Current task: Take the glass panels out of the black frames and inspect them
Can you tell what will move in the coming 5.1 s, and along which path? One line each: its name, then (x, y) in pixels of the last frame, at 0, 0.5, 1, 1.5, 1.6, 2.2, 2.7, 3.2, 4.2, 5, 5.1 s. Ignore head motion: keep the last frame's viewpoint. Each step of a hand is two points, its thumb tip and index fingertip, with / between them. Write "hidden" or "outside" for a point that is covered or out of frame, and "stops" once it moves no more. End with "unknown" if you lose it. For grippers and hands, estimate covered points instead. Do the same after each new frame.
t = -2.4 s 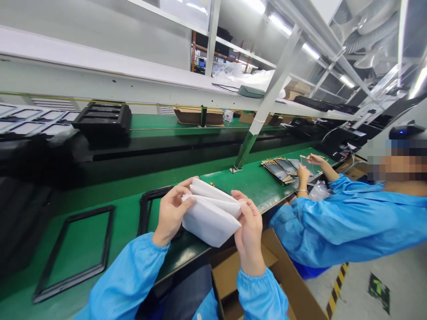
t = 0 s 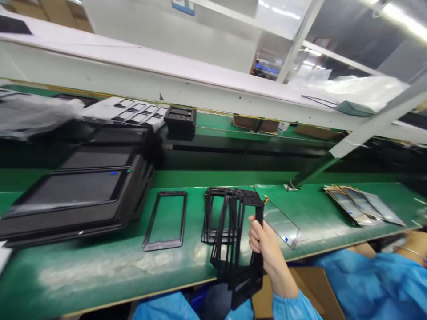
stack of black frames: (239, 244) (215, 208) (180, 224) (167, 224) (167, 225) (170, 223) stops
black plastic frame: hidden hidden hidden hidden hidden (172, 217) (237, 250) (238, 249) (239, 252) (247, 272) (247, 273)
black-bordered glass panel: (282, 222) (282, 222) (282, 222) (282, 222) (282, 222) (280, 244) (267, 275) (259, 285) (259, 289) (252, 272) (251, 272)
right hand: (253, 220)/(249, 221) (233, 213)/(230, 210) (193, 217)/(195, 223) (181, 215)/(180, 217) (189, 215)/(180, 215) (275, 263)/(276, 245) (277, 265)/(279, 242) (264, 268)/(263, 243) (265, 272)/(262, 245) (260, 269)/(264, 245) (260, 269)/(263, 245)

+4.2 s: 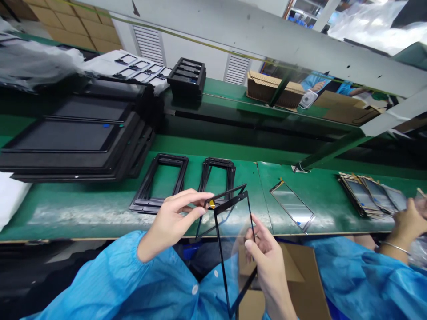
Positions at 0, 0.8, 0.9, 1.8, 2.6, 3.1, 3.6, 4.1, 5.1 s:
black plastic frame: (220, 216) (228, 234) (228, 234) (229, 227) (232, 241) (225, 227) (223, 229) (219, 236) (231, 245)
black-bordered glass panel: (236, 251) (230, 235) (230, 235) (228, 227) (233, 241) (225, 227) (224, 228) (219, 235) (231, 244)
left hand: (204, 207)/(214, 197) (211, 210)/(213, 195) (212, 208)/(213, 194) (212, 205)/(211, 190) (216, 224)/(220, 203) (207, 209)/(201, 199) (204, 208)/(199, 184) (224, 222)/(235, 215) (219, 229)/(228, 215)
right hand: (246, 237)/(250, 215) (243, 235)/(252, 215) (242, 235)/(251, 215) (241, 233)/(252, 213) (245, 215)/(241, 211) (266, 214)/(254, 222) (256, 221)/(253, 215) (241, 225)/(237, 213) (245, 216)/(238, 210)

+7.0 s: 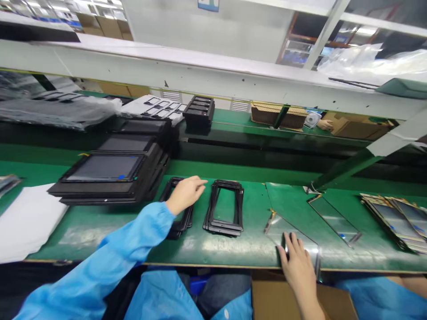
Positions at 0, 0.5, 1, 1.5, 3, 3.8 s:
black plastic frame: (225, 206) (228, 200) (242, 237) (242, 253) (239, 252) (245, 266)
black-bordered glass panel: (292, 242) (291, 263) (268, 274) (258, 263) (249, 271) (251, 259)
left hand: (202, 185)/(206, 183) (227, 177)/(224, 175) (230, 217)/(233, 203) (232, 228)/(234, 213) (225, 228)/(228, 211) (229, 232)/(231, 214)
right hand: (279, 247)/(284, 234) (303, 285)/(298, 273) (269, 258)/(276, 237) (263, 258)/(272, 237) (259, 268)/(270, 247) (257, 261)/(269, 242)

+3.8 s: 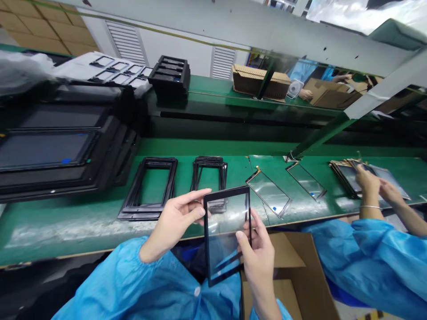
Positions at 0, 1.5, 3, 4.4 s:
black plastic frame: (228, 234) (223, 240) (212, 233) (216, 244)
black-bordered glass panel: (228, 234) (223, 240) (213, 233) (216, 244)
left hand: (209, 207)/(211, 190) (209, 213)/(210, 196) (194, 214)/(185, 200) (209, 216)/(213, 208)
right hand: (239, 229)/(250, 210) (254, 217)/(262, 196) (257, 213)/(250, 229) (253, 211)/(239, 219)

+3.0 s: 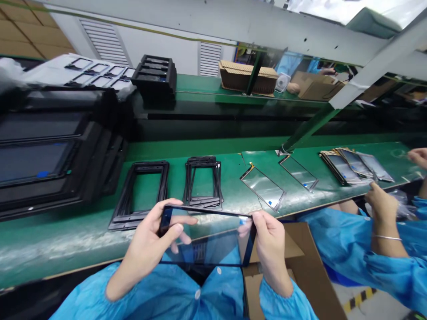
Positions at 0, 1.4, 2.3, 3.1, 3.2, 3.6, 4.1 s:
black plastic frame: (207, 236) (211, 246) (213, 234) outside outside outside (31, 128)
black-bordered glass panel: (207, 236) (211, 246) (213, 234) outside outside outside (31, 128)
black-bordered glass panel: (263, 187) (263, 187) (263, 187) (263, 187) (263, 187) (263, 187) (260, 217)
left hand: (186, 218)/(176, 204) (203, 219)/(208, 210) (194, 215)/(189, 200) (15, 127)/(33, 112) (36, 122)/(38, 111) (86, 130)/(82, 122) (194, 161)/(191, 156)
right hand: (251, 210)/(245, 226) (247, 208)/(234, 218) (261, 215)/(249, 206) (230, 195)/(232, 183) (233, 198)/(234, 186) (260, 193)/(266, 185) (259, 226)/(258, 215)

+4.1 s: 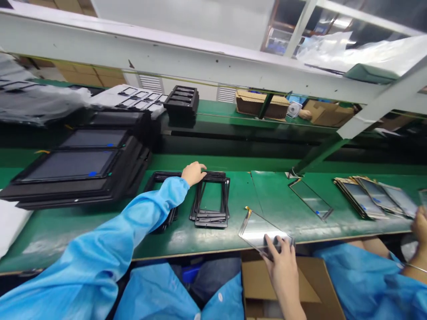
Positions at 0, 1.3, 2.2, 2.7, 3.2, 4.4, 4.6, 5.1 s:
black plastic frame: (211, 196) (225, 220) (232, 243) (232, 240) (227, 261) (225, 247) (224, 247) (211, 255)
black-bordered glass panel: (266, 236) (239, 245) (234, 236) (233, 232) (238, 250) (239, 236) (237, 236) (221, 240)
left hand: (207, 175)/(205, 170) (211, 209)/(219, 198) (215, 214)/(217, 199) (216, 211)/(217, 199) (213, 227)/(215, 216) (209, 223)/(201, 211) (209, 221)/(208, 202) (227, 241)/(239, 235)
right hand: (266, 250)/(266, 237) (248, 240)/(254, 220) (244, 242)/(253, 224) (243, 242)/(253, 224) (256, 227)/(253, 222) (274, 234)/(261, 236) (261, 237)/(258, 233) (242, 243)/(238, 234)

